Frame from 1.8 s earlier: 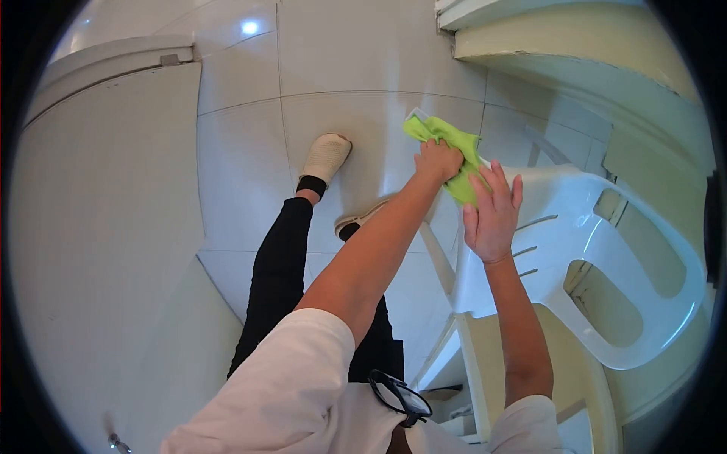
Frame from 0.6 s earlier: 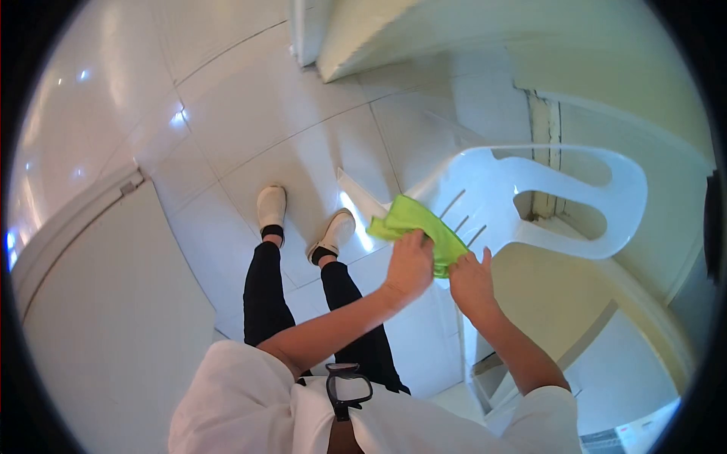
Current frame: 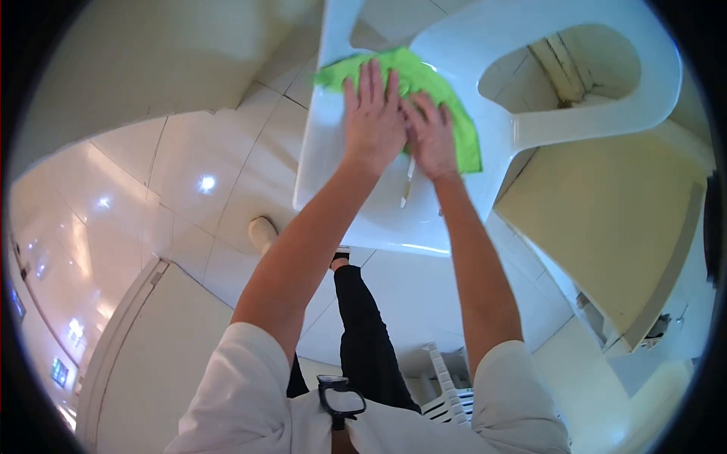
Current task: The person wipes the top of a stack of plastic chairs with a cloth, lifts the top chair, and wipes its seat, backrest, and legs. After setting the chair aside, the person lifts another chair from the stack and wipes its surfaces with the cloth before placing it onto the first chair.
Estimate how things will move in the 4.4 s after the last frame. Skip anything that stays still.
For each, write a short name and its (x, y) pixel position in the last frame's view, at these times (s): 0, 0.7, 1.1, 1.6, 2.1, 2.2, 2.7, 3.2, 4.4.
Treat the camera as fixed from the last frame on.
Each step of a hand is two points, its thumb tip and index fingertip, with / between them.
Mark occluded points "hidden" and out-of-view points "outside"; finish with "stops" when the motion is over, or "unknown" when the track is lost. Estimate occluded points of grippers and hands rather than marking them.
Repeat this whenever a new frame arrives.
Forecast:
green cleaning cloth: (411, 91) (377, 226) (448, 357) (327, 441) (347, 413) (383, 436) (416, 429) (418, 443) outside
white plastic chair: (466, 108) (466, 108) (434, 95) (368, 31) (391, 99) stops
left hand: (404, 110)/(395, 72) (458, 69)/outside unknown
right hand: (411, 127)/(405, 102) (378, 270)/(375, 266) (453, 378)/(450, 375) (346, 442)/(345, 439) (358, 420)/(361, 415) (387, 441)/(392, 436) (416, 435)/(414, 434) outside/(409, 453) outside

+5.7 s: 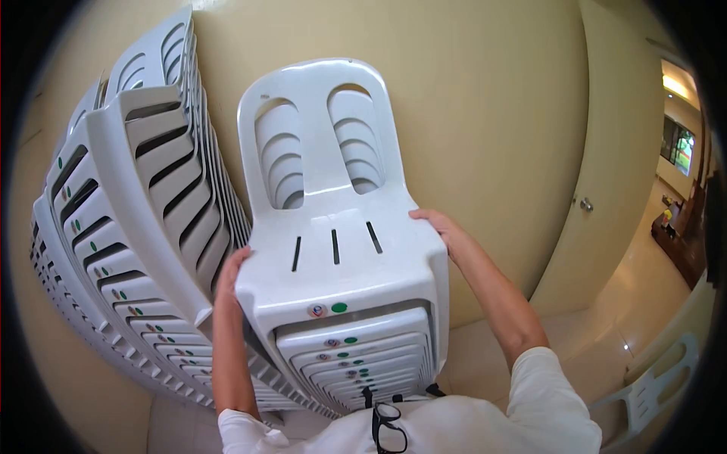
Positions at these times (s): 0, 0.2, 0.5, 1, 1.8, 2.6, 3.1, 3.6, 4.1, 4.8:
white plastic chair: (329, 213) (324, 158) (329, 107) (460, 96) hidden (697, 316) (686, 335) (685, 347) hidden (658, 389)
left hand: (247, 244)/(260, 246) (227, 194)/(241, 197) (195, 158)/(207, 160) (127, 244)/(126, 171) (686, 140)/(663, 116) (678, 298)/(674, 302) (674, 312)/(669, 315) (674, 325)/(671, 328) (679, 334)/(675, 336) (652, 367)/(646, 368)
right hand: (408, 209)/(400, 214) (419, 156)/(406, 162) (450, 119)/(432, 123) (582, 170)/(550, 167) unknown

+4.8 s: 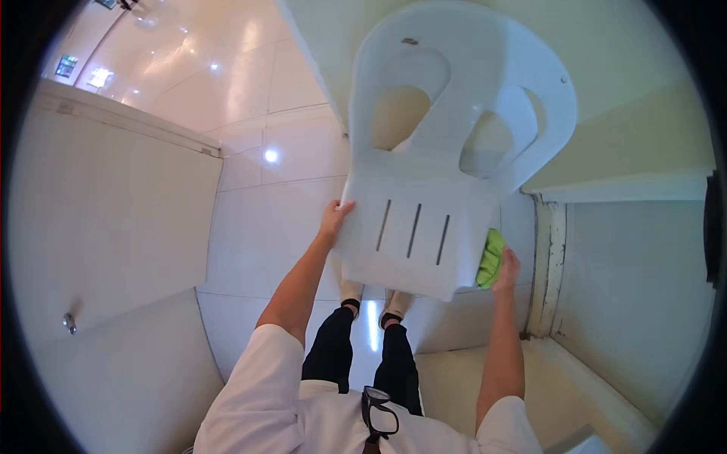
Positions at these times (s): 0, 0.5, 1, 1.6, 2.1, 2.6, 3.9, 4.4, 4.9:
green cleaning cloth: (490, 259) (416, 222) (388, 188) (436, 190) (436, 244) (403, 177) (382, 162) (381, 84) (432, 29)
left hand: (354, 198)/(348, 200) (328, 206)/(322, 205) (347, 204)/(339, 195) (428, 203)/(428, 186) (406, 262)/(413, 245) (395, 196)/(388, 176) (363, 158)/(357, 154) (367, 70)/(355, 65) (433, 44)/(421, 23)
right hand: (505, 242)/(499, 242) (412, 244)/(406, 227) (364, 184)/(369, 164) (432, 191)/(437, 171) (414, 252)/(427, 237) (391, 183)/(390, 164) (367, 152)/(379, 135) (388, 76)/(397, 73) (442, 51)/(447, 23)

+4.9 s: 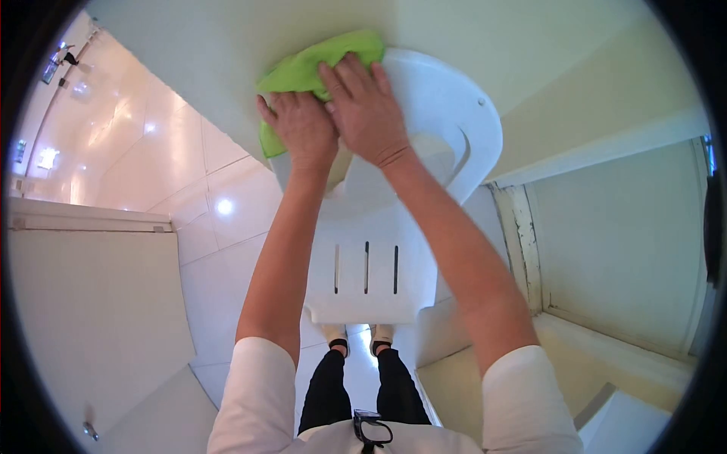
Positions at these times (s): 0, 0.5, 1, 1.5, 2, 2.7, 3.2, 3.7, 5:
green cleaning cloth: (318, 74) (479, 140) (412, 255) (339, 199) (341, 307) (322, 235) (400, 278) (452, 192) (284, 300)
left hand: (325, 90)/(306, 70) (480, 172)/(485, 149) (414, 266)/(415, 257) (345, 221)/(339, 204) (369, 326)/(349, 307) (334, 249)/(319, 231) (410, 292)/(397, 277) (461, 201)/(450, 178) (313, 304)/(304, 299)
right hand: (335, 98)/(333, 62) (475, 183)/(480, 163) (419, 274)/(421, 261) (350, 223)/(349, 206) (370, 323)/(367, 304) (331, 249)/(326, 232) (412, 291)/(423, 271) (464, 195)/(467, 178) (282, 299)/(267, 293)

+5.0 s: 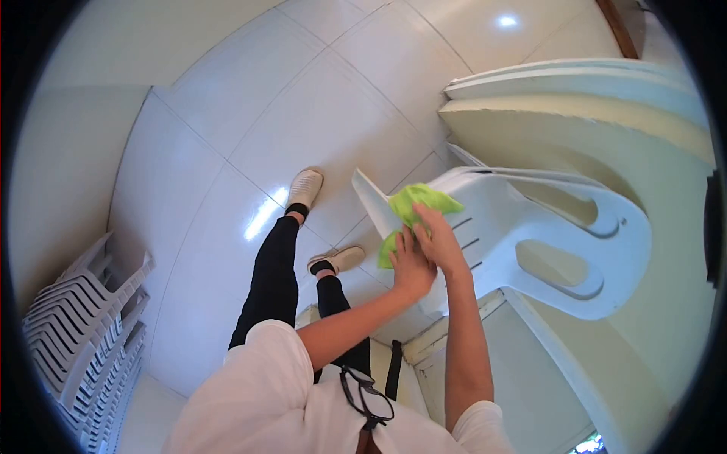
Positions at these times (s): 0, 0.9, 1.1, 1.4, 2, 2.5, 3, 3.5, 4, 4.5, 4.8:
green cleaning cloth: (415, 213) (380, 186) (364, 172) (377, 193) (357, 172) (357, 168) (405, 229) (409, 179) (497, 149) (479, 256) (502, 319)
left hand: (430, 248)/(420, 228) (374, 197)/(369, 194) (362, 180)/(360, 179) (372, 212)/(372, 209) (359, 185)/(360, 185) (356, 181)/(357, 180) (386, 257)/(394, 253) (413, 203)/(415, 197) (491, 141)/(494, 148) (499, 273)/(481, 257) (509, 312)/(508, 315)
right hand: (429, 220)/(423, 196) (454, 181)/(467, 165) (453, 181)/(467, 167) (453, 182)/(466, 167) (451, 181)/(462, 166) (450, 182)/(462, 167) (453, 181)/(462, 165) (457, 182)/(468, 166) (457, 183)/(470, 167) (482, 266)/(485, 247) (482, 338)/(492, 333)

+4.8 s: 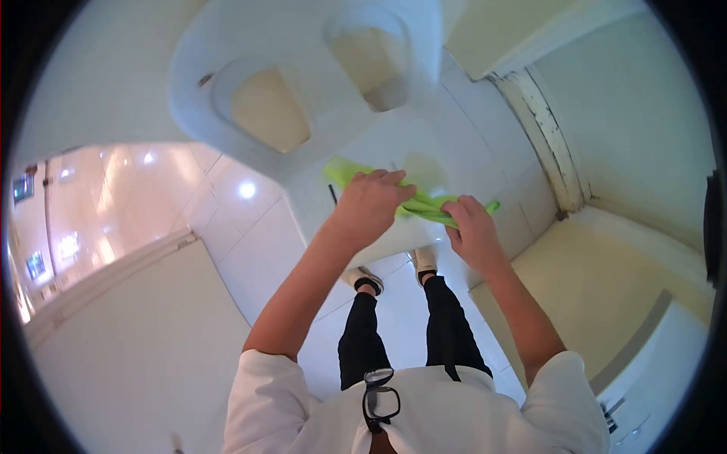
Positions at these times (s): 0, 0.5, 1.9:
green cleaning cloth: (411, 200) (440, 176) (441, 194)
left hand: (384, 204)/(405, 191) (434, 191)/(444, 171) (441, 161)/(430, 143)
right hand: (444, 227)/(438, 211) (428, 213)/(445, 193) (439, 179)/(433, 178)

